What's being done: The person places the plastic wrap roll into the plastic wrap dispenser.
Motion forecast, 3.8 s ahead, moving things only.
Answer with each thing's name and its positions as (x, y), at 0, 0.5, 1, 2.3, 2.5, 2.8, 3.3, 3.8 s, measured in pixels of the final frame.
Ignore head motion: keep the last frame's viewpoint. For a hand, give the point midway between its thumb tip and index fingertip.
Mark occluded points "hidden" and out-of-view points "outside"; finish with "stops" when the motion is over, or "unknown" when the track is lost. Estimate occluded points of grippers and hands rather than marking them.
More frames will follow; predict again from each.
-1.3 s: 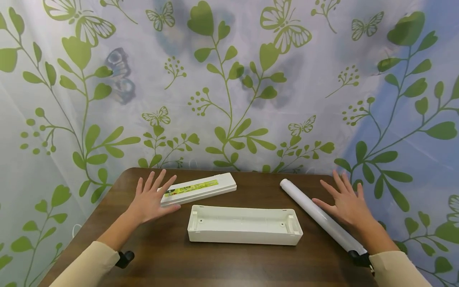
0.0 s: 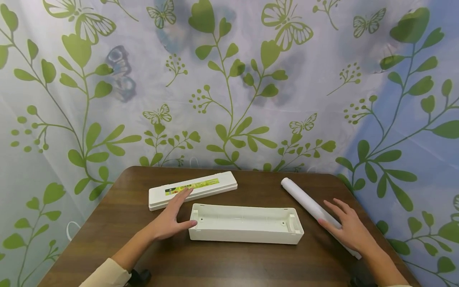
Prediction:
left hand: (197, 206) (199, 209) (201, 214) (200, 218) stops
right hand: (326, 211) (329, 215) (330, 218) (331, 222) (331, 222) (331, 222) (328, 222) (325, 223)

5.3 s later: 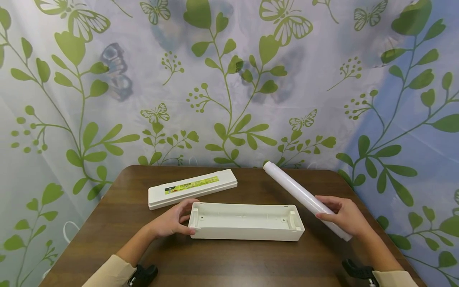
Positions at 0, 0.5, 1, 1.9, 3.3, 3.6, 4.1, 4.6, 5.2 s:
white plastic wrap roll: (306, 200) (302, 198) (291, 197) (272, 201) (253, 208) (250, 210) (248, 214) (247, 216) (246, 218)
right hand: (320, 207) (315, 205) (305, 205) (288, 208) (274, 212) (272, 213) (269, 217) (268, 219) (267, 221)

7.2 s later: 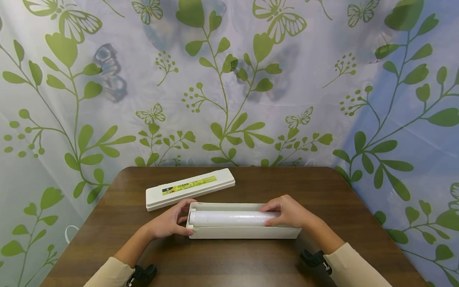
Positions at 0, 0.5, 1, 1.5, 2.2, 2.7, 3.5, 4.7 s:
left hand: (198, 217) (198, 217) (198, 217) (197, 217) (196, 217) (185, 211) (164, 192) (158, 195)
right hand: (265, 219) (271, 214) (279, 208) (293, 204) (298, 207) (298, 211) (297, 214) (296, 218)

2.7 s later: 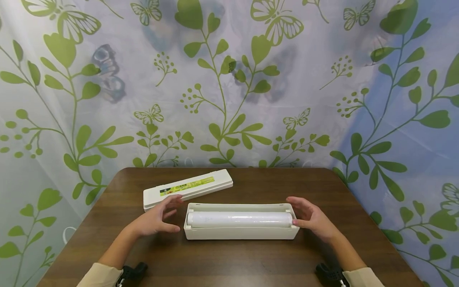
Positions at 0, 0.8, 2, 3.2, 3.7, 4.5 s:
left hand: (183, 212) (162, 193) (155, 196) (156, 199) stops

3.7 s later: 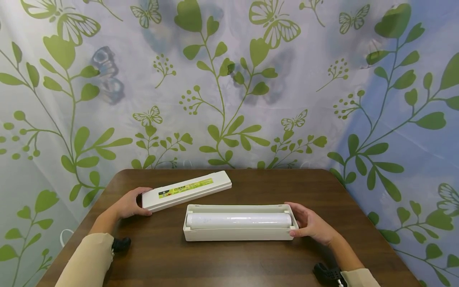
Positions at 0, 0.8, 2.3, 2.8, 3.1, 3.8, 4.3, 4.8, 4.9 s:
white dispenser lid with green label: (187, 191) (187, 192) (190, 190) (191, 188) (191, 183) (200, 183) (208, 185) (216, 187) (217, 187)
left hand: (155, 202) (156, 204) (159, 201) (160, 198) (160, 196) (165, 197) (172, 199) (176, 201) (177, 201)
right hand: (291, 219) (291, 219) (291, 219) (291, 219) (291, 219) (292, 219) (292, 213) (289, 204) (289, 202)

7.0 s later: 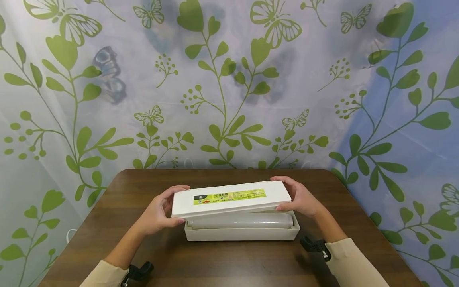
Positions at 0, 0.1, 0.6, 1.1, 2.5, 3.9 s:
white dispenser lid with green label: (231, 199) (231, 199) (234, 198) (236, 199) (241, 211) (241, 212)
left hand: (189, 206) (189, 205) (190, 202) (192, 201) (198, 213) (199, 215)
right hand: (278, 194) (278, 194) (280, 196) (285, 200) (288, 211) (288, 214)

